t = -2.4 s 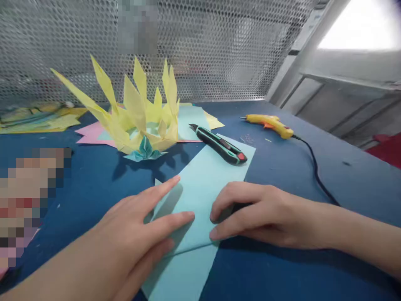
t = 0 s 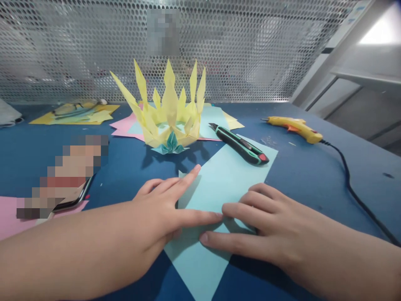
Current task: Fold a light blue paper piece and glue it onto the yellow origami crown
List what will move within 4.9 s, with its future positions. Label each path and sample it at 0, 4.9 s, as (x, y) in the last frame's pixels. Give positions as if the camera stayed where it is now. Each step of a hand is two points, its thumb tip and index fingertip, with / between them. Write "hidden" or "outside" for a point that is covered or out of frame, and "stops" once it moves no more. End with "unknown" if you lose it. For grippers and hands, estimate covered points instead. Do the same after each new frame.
small light blue paper piece: (207, 205) (234, 222)
right hand: (256, 240)/(206, 238) (306, 274)/(272, 261)

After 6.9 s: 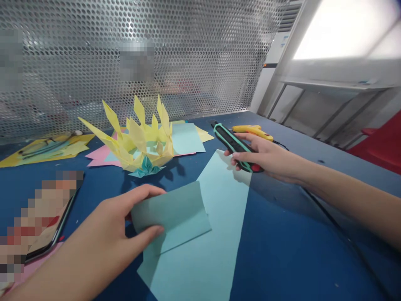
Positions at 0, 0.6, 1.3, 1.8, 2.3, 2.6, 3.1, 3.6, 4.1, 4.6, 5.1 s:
black and green utility knife: (237, 148) (237, 145) (230, 154) (241, 150) (250, 179) (249, 192) (237, 196) (231, 206) (237, 210) (234, 217) (234, 218)
long light blue paper sheet: (218, 209) (211, 203) stops
left hand: (161, 222)/(165, 201) (157, 216)/(160, 218) (158, 218)/(160, 221) (162, 216)/(159, 217) (161, 204)/(146, 196) (162, 206)/(147, 198) (169, 231)/(180, 220) (154, 231)/(179, 215) (175, 269)/(190, 215) outside/(184, 219) (179, 288)/(184, 213)
right hand: (231, 155)/(227, 139) (236, 146)/(225, 135) (225, 153)/(228, 159) (230, 141)/(238, 159) (248, 186)/(262, 188) (249, 199)/(249, 196) (245, 202)/(225, 196) (232, 218)/(230, 204) (247, 218)/(224, 213) (234, 230)/(204, 209) (234, 228)/(206, 210)

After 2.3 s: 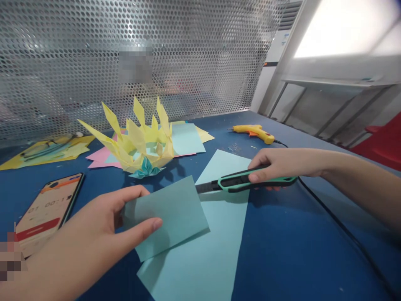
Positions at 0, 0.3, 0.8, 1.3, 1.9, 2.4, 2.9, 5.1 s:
black and green utility knife: (251, 180) (250, 193) (237, 197) (232, 207) (238, 212) (235, 219) (235, 220) hidden
small light blue paper piece: (169, 217) (170, 217) (177, 222) (174, 221) (169, 221) (169, 222) (168, 223) (167, 224)
left hand: (160, 206)/(145, 198) (161, 208)/(147, 200) (169, 233)/(179, 222) (154, 233)/(179, 216) (175, 272)/(190, 217) outside/(184, 220) (179, 291)/(184, 215) outside/(184, 222)
right hand: (249, 187)/(264, 189) (250, 200)/(250, 197) (246, 204)/(226, 197) (233, 220)/(231, 205) (248, 220)/(225, 215) (235, 232)/(204, 210) (235, 230)/(206, 211) unknown

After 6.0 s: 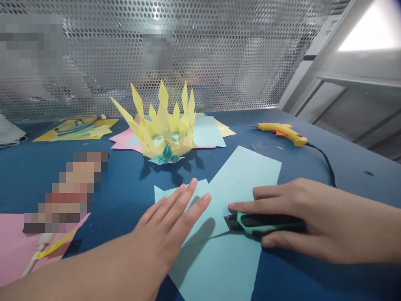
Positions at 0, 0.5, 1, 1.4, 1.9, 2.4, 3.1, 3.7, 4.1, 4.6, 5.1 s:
black and green utility knife: hidden (258, 207) (252, 199) (251, 205) (251, 203) (249, 215) (248, 217) stops
small light blue paper piece: (190, 213) (194, 214) (196, 219) (195, 221) (196, 223) (199, 220) (201, 222) stops
left hand: outside/(207, 200) (182, 230)/(190, 192) (189, 235)/(192, 200) (192, 235)/(185, 188) (188, 231)/(190, 172) (190, 234)/(189, 200) (180, 247)/(202, 212) (168, 256)/(173, 259) (188, 248)/(178, 258) (188, 250)/(178, 259) (189, 247)/(180, 257)

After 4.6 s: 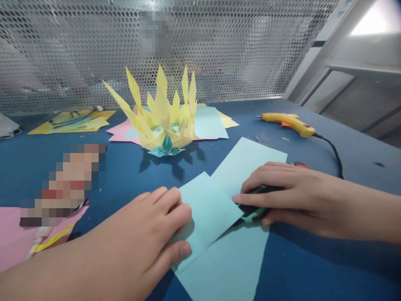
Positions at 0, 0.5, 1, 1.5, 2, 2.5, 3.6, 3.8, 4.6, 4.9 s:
black and green utility knife: (255, 212) (255, 212) (257, 214) (251, 221) (249, 224) (242, 233) (236, 241) (237, 242) (238, 243) (237, 247)
left hand: (190, 244)/(180, 252) (191, 240)/(182, 251) (190, 246)/(176, 248) (178, 237)/(170, 246) stops
right hand: (261, 212)/(235, 204) (262, 212)/(234, 204) (258, 218)/(237, 208) (254, 224)/(238, 213) (254, 225)/(240, 218) (251, 231)/(246, 230) (246, 240)/(233, 233) (245, 240)/(232, 233) (247, 240)/(232, 233) (247, 245)/(229, 235)

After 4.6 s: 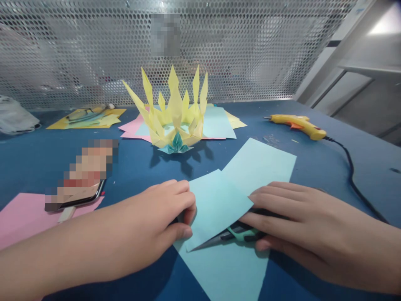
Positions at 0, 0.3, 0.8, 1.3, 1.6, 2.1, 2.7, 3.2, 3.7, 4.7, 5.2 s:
black and green utility knife: (248, 233) (248, 237) (274, 171) (289, 133) (366, 136) stops
small light blue paper piece: (215, 207) (214, 206) (212, 203) (216, 204) (218, 200) (217, 217) (209, 218) (205, 184) (209, 187) (241, 228) (246, 248)
small light blue paper piece: hidden hidden hidden hidden hidden (289, 117) (264, 135) (263, 129) (268, 127) (287, 120) (287, 120)
left hand: (189, 227)/(182, 234) (189, 228)/(181, 235) (198, 245)/(182, 235) (199, 224)/(188, 233) (195, 214)/(192, 225) (205, 243)/(202, 192) (184, 220)/(211, 189) (184, 183)/(185, 167) (188, 207)/(208, 210) (228, 241)/(222, 189) (207, 245)/(224, 222)
right hand: (257, 231)/(241, 226) (257, 236)/(238, 228) (283, 173)/(256, 165) (283, 134)/(280, 127) (270, 177)/(252, 149) (315, 124)/(295, 124) (269, 152)/(270, 145) (264, 148)/(266, 139) unknown

